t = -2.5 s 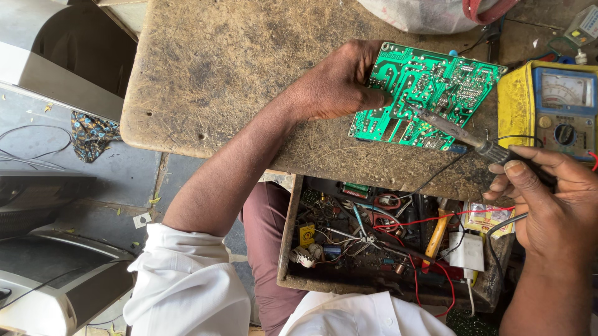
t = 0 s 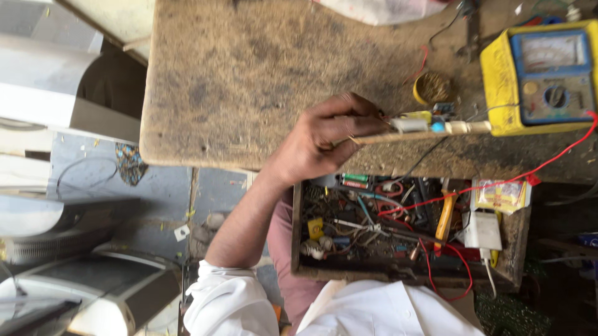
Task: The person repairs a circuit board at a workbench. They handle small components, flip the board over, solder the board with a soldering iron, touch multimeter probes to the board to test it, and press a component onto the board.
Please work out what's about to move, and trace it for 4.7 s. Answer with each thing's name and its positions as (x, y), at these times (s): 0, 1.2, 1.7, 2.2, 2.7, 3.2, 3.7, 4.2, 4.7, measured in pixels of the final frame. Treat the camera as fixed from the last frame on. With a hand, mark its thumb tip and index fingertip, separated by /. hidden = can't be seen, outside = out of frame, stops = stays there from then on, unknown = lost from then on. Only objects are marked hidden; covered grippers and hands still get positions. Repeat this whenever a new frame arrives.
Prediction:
green circuit board: (420, 133) (433, 166) (428, 105) (416, 98) stops
soldering iron with black handle: hidden hidden (587, 143) (490, 151) (487, 152) (492, 147) (496, 144) (494, 148) (498, 141)
left hand: (356, 142)/(381, 129) (363, 177)/(394, 153) (386, 120)/(389, 100) (375, 109)/(370, 85) (374, 111)/(372, 83) (374, 112)/(375, 87) (373, 114)/(375, 87) (374, 116)/(376, 90) (374, 114)/(373, 93)

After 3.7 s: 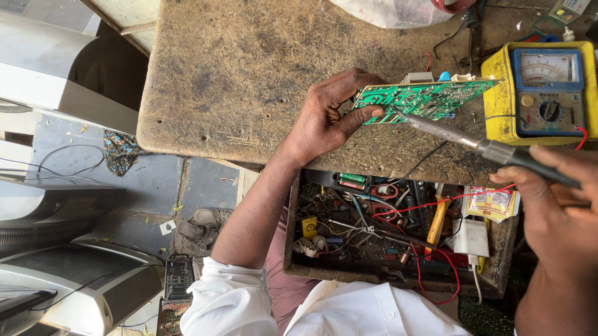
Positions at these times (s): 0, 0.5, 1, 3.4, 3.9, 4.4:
green circuit board: (420, 101) (421, 102) (422, 101) (386, 159) (354, 160) (330, 160)
left hand: (380, 114)/(385, 88) (382, 116)/(385, 90) (381, 114)/(383, 93) (355, 144)/(349, 134) unknown

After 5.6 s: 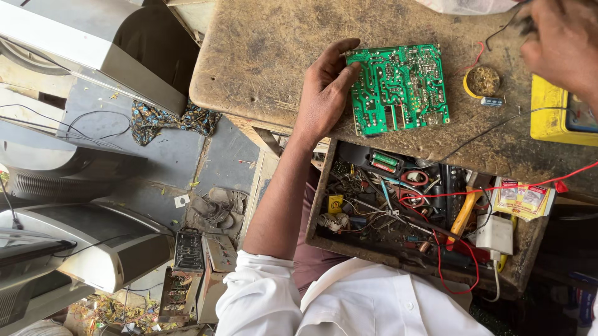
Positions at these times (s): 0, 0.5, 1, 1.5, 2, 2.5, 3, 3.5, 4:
green circuit board: (398, 89) (402, 95) (426, 109) (435, 110) (435, 110) (420, 96) (414, 93) stops
blue and orange handled wire cutters: (525, 21) (522, 107) (518, 209) (506, 206) (503, 201) (450, 107) (434, 100) stops
left hand: (356, 64)/(359, 40) (365, 78)/(364, 46) (387, 84)/(375, 53) (435, 204)/(430, 166) (424, 158)/(418, 157) (378, 70)/(378, 48) (373, 71)/(372, 46) stops

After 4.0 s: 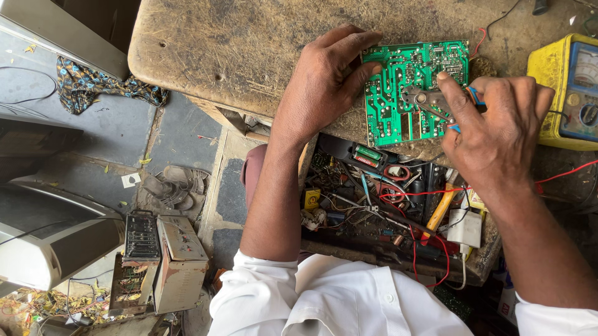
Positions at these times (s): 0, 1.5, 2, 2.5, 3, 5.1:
green circuit board: (417, 92) (421, 96) (418, 96) (421, 98) (429, 110) hidden
blue and orange handled wire cutters: (436, 102) (438, 99) (434, 97) (498, 126) (462, 231) (353, 203)
red multimeter probe: (397, 218) (397, 218) (397, 218) (397, 218) (397, 218) (409, 232)
left hand: (379, 68)/(381, 35) (382, 72)/(386, 40) (380, 71)/(383, 41) (383, 74)/(386, 43) (394, 89)/(404, 65) unknown
right hand: (467, 124)/(445, 88) (465, 122)/(446, 82) (463, 114)/(446, 87) (510, 137)/(512, 100) (485, 245)/(494, 226) (458, 263)/(463, 258)

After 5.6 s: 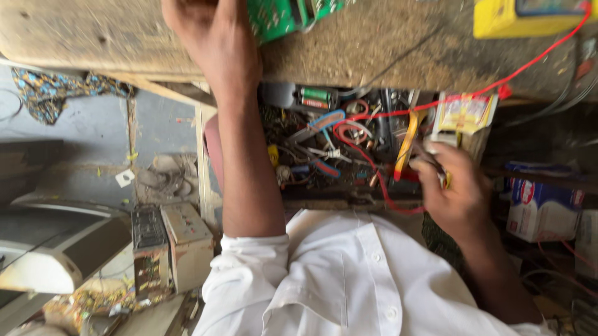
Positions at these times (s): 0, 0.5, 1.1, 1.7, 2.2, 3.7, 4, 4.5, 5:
green circuit board: (292, 16) outside outside outside outside outside stops
red multimeter probe: (430, 162) (541, 40) outside outside outside outside outside outside outside
right hand: (423, 160)/(430, 148) (511, 78)/(528, 45) outside outside outside outside outside outside outside

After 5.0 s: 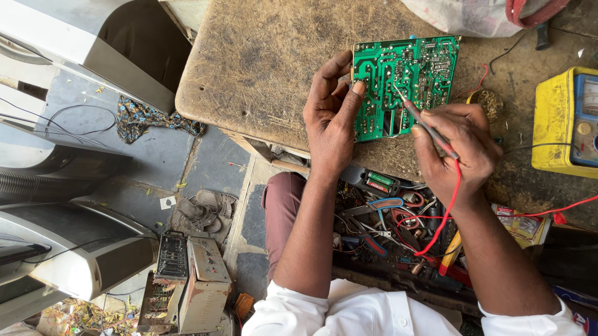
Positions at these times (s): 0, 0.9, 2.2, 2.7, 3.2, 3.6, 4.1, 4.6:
green circuit board: (404, 87) (405, 92) (405, 91) (396, 101) (397, 100) (404, 97) (405, 93) (415, 81)
red multimeter probe: (427, 127) (430, 130) (424, 131) (400, 225) hidden hidden hidden hidden
left hand: (359, 86)/(345, 56) (361, 91)/(347, 59) (362, 91)/(348, 61) (353, 99)/(342, 68) (356, 100)/(347, 70) (369, 99)/(350, 72) (370, 94)/(353, 67) (379, 86)/(367, 81)
right hand: (419, 126)/(427, 113) (420, 127)/(427, 118) (417, 132)/(423, 122) (401, 227)/(399, 225) outside outside outside outside

